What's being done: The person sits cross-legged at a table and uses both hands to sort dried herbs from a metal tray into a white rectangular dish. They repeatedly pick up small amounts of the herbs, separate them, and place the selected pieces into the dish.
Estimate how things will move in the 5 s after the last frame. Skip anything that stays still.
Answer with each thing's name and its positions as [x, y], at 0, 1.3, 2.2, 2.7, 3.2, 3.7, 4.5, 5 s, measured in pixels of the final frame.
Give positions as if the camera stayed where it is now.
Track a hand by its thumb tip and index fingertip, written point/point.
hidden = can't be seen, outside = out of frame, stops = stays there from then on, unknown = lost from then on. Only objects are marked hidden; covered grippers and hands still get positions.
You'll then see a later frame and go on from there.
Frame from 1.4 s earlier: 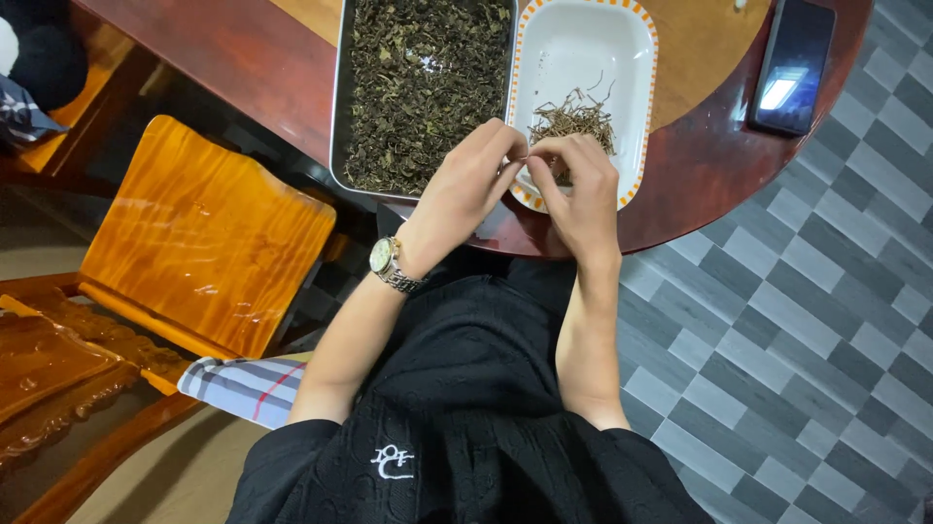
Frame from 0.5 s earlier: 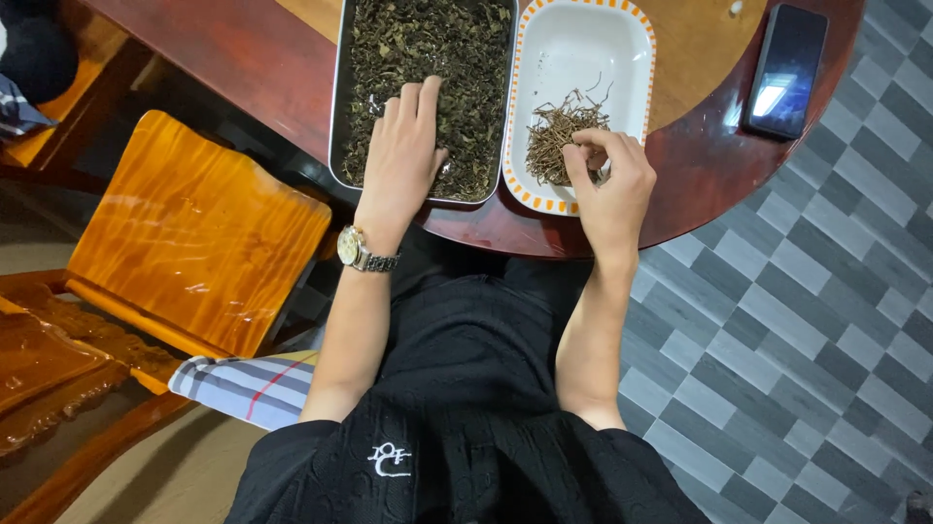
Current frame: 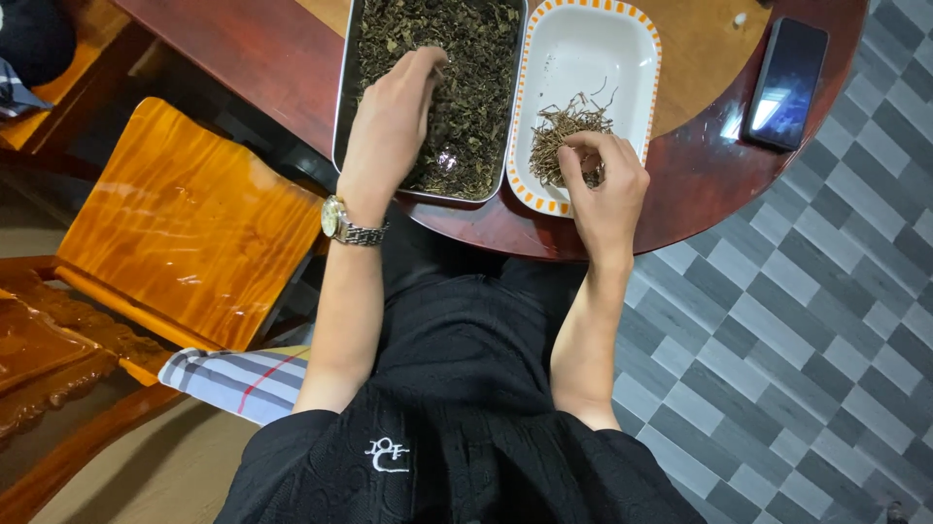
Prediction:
left hand: [432, 80]/[442, 62] [434, 77]/[440, 36] [411, 104]/[437, 90] [446, 87]/[447, 78] [430, 84]/[452, 84] [433, 80]/[464, 76] [447, 99]/[453, 91] [469, 164]/[471, 149]
right hand: [568, 146]/[565, 146] [561, 153]/[560, 151] [557, 152]/[555, 152] [558, 152]/[557, 151] [559, 157]/[557, 158] [559, 158]/[558, 158] [543, 161]/[544, 157] [482, 154]/[484, 154]

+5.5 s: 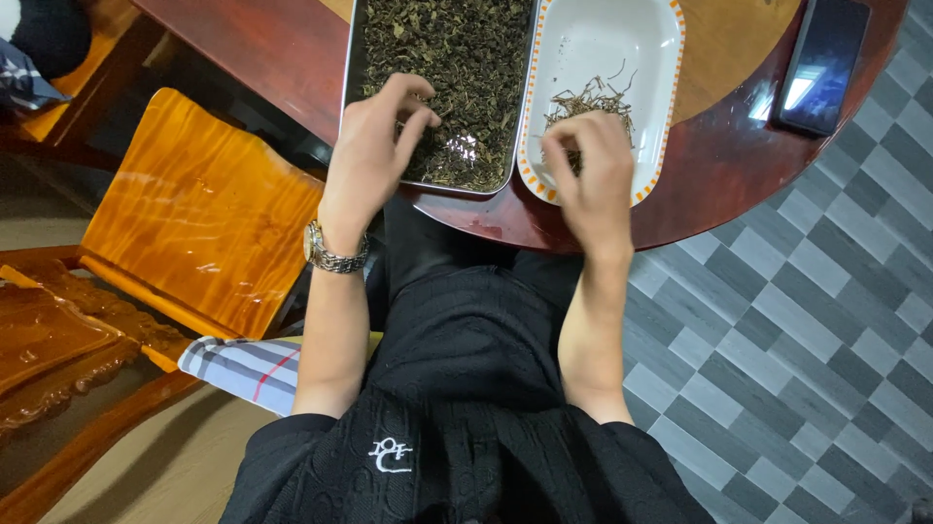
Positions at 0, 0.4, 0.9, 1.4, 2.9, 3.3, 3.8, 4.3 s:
small dried herb stem: hidden hidden hidden hidden hidden [545, 156] [587, 136] hidden
left hand: [431, 111]/[431, 95] [442, 126]/[427, 119] [421, 102]/[408, 109] [416, 130]/[416, 111] [504, 153]/[503, 148] [545, 159]/[538, 154] [430, 106]/[423, 99] [398, 114]/[422, 104]
right hand: [544, 132]/[551, 144] [598, 136]/[597, 151] [597, 135]/[599, 156] [583, 137]/[588, 156] [519, 148]/[521, 153] [551, 143]/[552, 157] [591, 139]/[589, 136] [583, 140]/[579, 144]

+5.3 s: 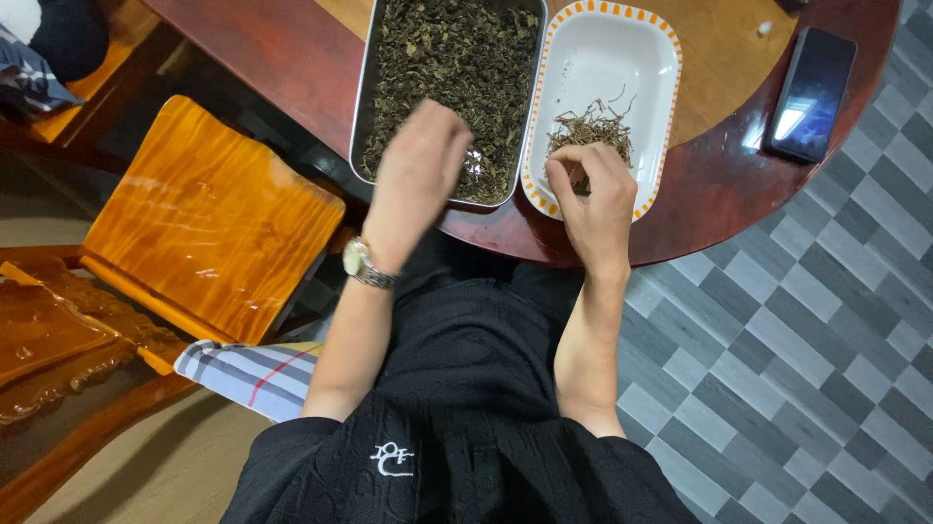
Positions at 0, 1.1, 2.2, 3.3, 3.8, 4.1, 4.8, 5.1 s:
left hand: [469, 134]/[464, 138] [409, 131]/[407, 136] [425, 145]/[415, 136] [420, 127]/[420, 133] [427, 133]/[422, 133] [432, 127]/[428, 134] [404, 119]/[402, 134] [388, 120]/[397, 116]
right hand: [548, 154]/[551, 159] [577, 156]/[587, 154] [560, 152]/[571, 157] [567, 162]/[567, 164] [564, 163]/[564, 165] [551, 169]/[554, 166] [471, 143]/[480, 135] [431, 144]/[438, 138]

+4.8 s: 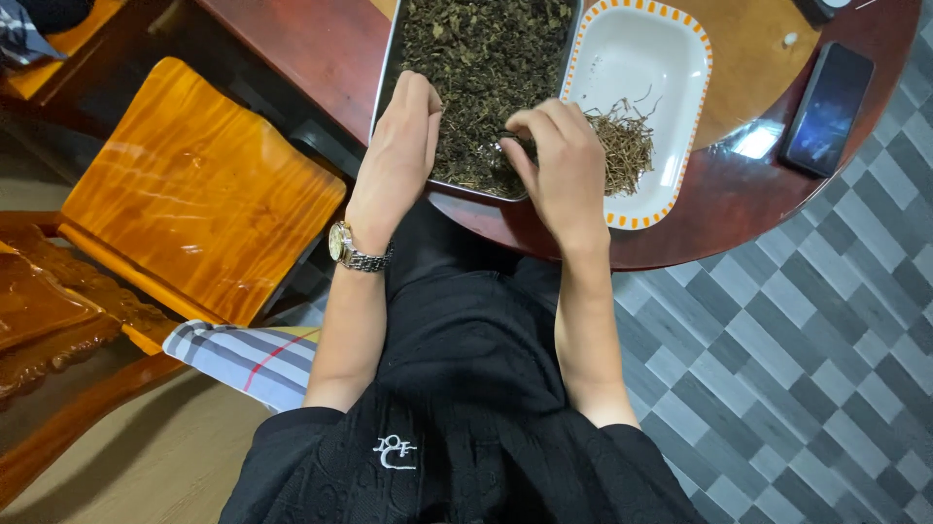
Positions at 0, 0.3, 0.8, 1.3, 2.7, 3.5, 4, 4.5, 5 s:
left hand: [438, 107]/[435, 123] [421, 107]/[431, 104] [410, 123]/[417, 109] [411, 118]/[416, 120] [417, 107]/[422, 126] [438, 132]/[439, 105] [440, 123]/[431, 115] [384, 119]/[389, 112] [378, 120]/[384, 109]
right hand: [503, 137]/[513, 130] [457, 134]/[465, 129] [455, 125]/[457, 126] [451, 116]/[453, 114] [453, 109]/[452, 103] [454, 114]/[451, 104] [454, 118]/[450, 102] [434, 160]/[421, 76] [462, 97]/[452, 82]

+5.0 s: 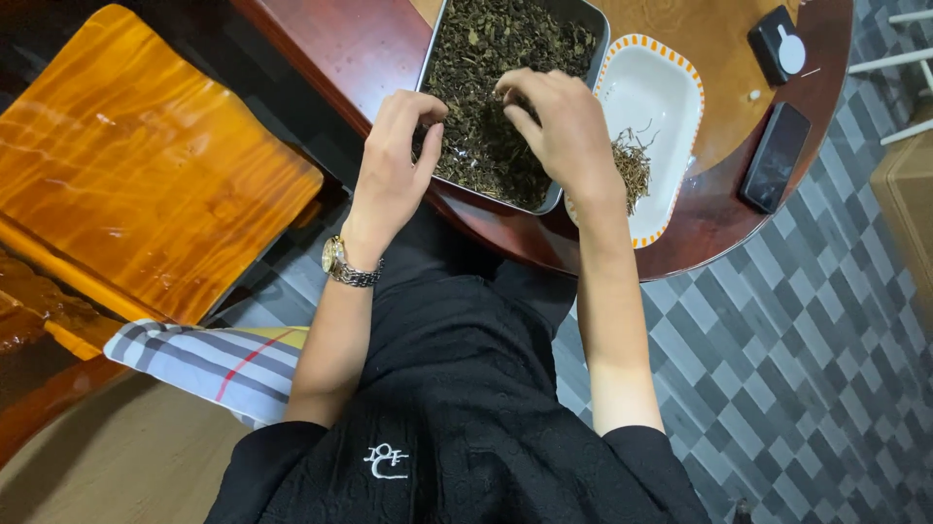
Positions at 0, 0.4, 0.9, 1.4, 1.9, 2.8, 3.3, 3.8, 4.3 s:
small dried herb sprig: hidden hidden [463, 94] [494, 125] [501, 132] [527, 119] hidden hidden hidden
left hand: [437, 123]/[446, 114] [441, 124]/[449, 113] [440, 129]/[446, 115] [491, 131]/[502, 116] [497, 130]/[495, 132] [494, 123]/[489, 125] [510, 133]/[498, 137] [470, 125]/[476, 123] [504, 133]/[499, 139]
right hand: [506, 109]/[500, 93] [462, 104]/[472, 95] [471, 97]/[473, 98] [491, 125]/[492, 127] [501, 134]/[496, 129] [524, 124]/[531, 110] [533, 141]/[536, 142] [633, 164]/[636, 168] [639, 169]/[637, 176]

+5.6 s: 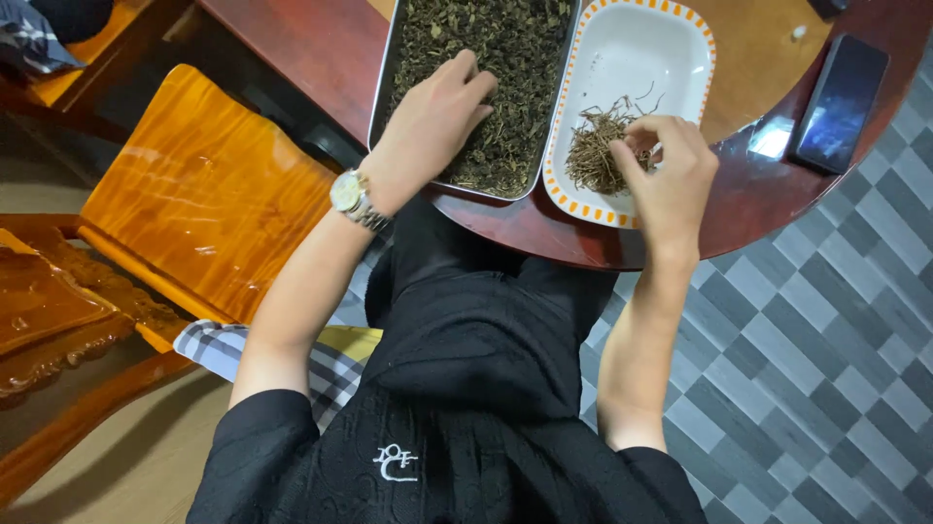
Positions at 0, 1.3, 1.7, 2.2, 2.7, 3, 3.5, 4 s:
small dried herb sprig: hidden hidden hidden [496, 114] [448, 145] [464, 158] [630, 156] hidden
left hand: [487, 107]/[479, 98] [444, 103]/[441, 112] [436, 116]/[442, 120] [436, 128]/[436, 128] [449, 145]/[442, 141] [463, 162]/[463, 156] [471, 109]/[475, 96] [481, 98]/[516, 41]
right hand: [619, 140]/[626, 142] [505, 100]/[500, 86] [493, 133]/[508, 120] [499, 114]/[504, 122] [438, 152]/[456, 141] [464, 154]/[471, 157] [633, 149]/[638, 152] [645, 132]/[648, 137]

